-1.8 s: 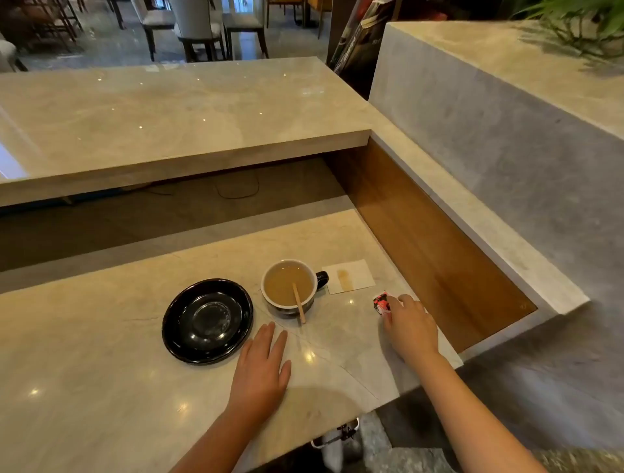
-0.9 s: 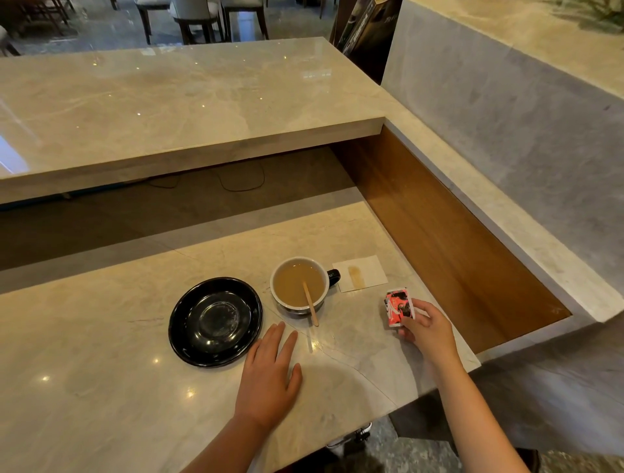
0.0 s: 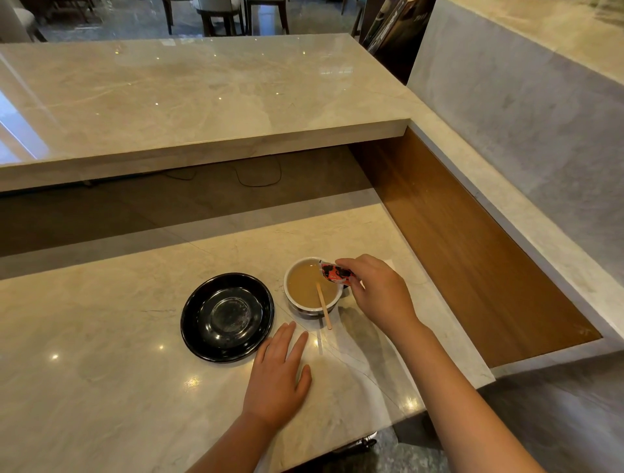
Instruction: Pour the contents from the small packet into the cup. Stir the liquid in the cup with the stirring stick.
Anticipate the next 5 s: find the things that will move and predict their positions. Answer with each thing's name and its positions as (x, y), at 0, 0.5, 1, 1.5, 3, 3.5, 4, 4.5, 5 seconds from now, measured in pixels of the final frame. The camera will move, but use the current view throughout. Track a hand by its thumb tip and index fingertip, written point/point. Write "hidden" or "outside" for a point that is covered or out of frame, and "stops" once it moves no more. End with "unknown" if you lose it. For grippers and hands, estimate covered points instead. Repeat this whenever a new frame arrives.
small red and black packet: (335, 273) (336, 276) (354, 279) (410, 299) (415, 310) stops
wooden stirring stick: (324, 306) (324, 306) (324, 306) (324, 306) (324, 306) (338, 275) (327, 267) (344, 286) (328, 272)
right hand: (354, 275)/(338, 258) (354, 274)/(338, 259) (367, 282)/(361, 272) (425, 302)/(419, 294) (336, 329)/(332, 302) (347, 278)/(343, 272) (329, 264)/(327, 261) (352, 277)/(344, 279) (338, 264)/(330, 263)

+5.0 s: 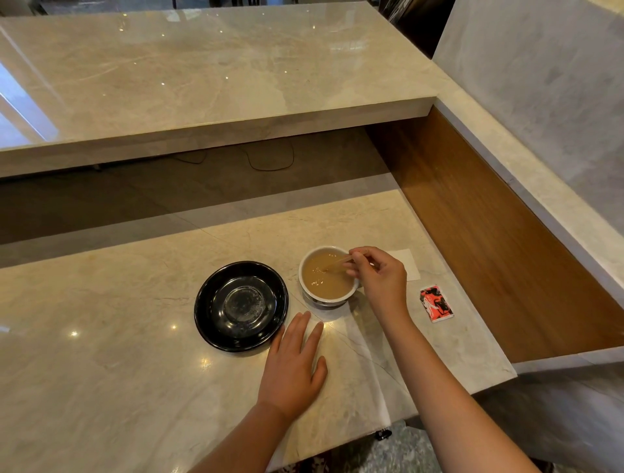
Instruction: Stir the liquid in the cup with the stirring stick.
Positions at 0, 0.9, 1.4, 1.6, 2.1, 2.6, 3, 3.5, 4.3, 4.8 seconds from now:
wooden stirring stick: (345, 262) (343, 269) (354, 264) (352, 270) (345, 271) (354, 264) (354, 273) (346, 264) (355, 286) (379, 286)
right hand: (356, 254)/(348, 253) (355, 257)/(346, 262) (364, 260)/(356, 263) (359, 262)/(354, 268) (359, 261)/(349, 263) (363, 260)/(355, 263) (362, 261)/(356, 269) (363, 256)/(354, 256) (377, 278)/(365, 280) (419, 280)/(409, 280)

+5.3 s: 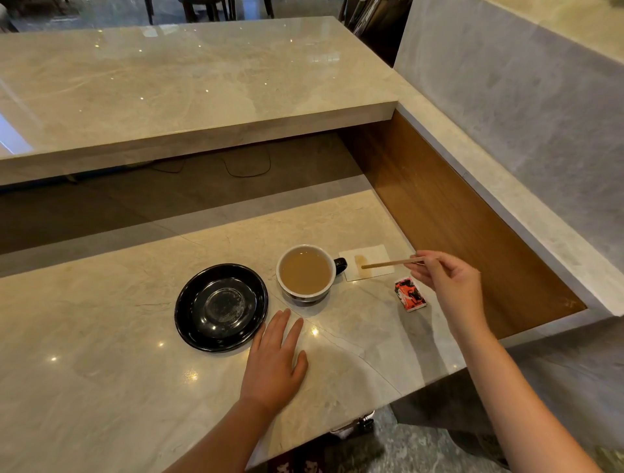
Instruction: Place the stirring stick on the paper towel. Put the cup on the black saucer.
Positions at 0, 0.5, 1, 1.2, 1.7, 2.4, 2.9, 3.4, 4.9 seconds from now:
wooden stirring stick: (392, 263) (374, 273) (370, 277) stops
black coffee cup with white rim: (306, 273) (306, 273) (306, 273) (306, 273) (306, 273) (305, 274) (277, 269) (214, 291) (211, 299)
left hand: (302, 349)/(299, 317) (303, 350)/(299, 317) (303, 349)/(300, 317) (303, 349)/(300, 317) (302, 351)/(299, 319) (298, 364)/(294, 325) (297, 365)/(294, 325) (297, 365)/(293, 327) (291, 374)/(288, 333)
right hand: (423, 257)/(412, 251) (401, 308)/(383, 286) (394, 327)/(383, 306) (390, 330)/(382, 309) (323, 304)/(319, 256) (299, 305)/(283, 250) (271, 304)/(254, 245) (216, 323)/(189, 268) (215, 326)/(203, 266)

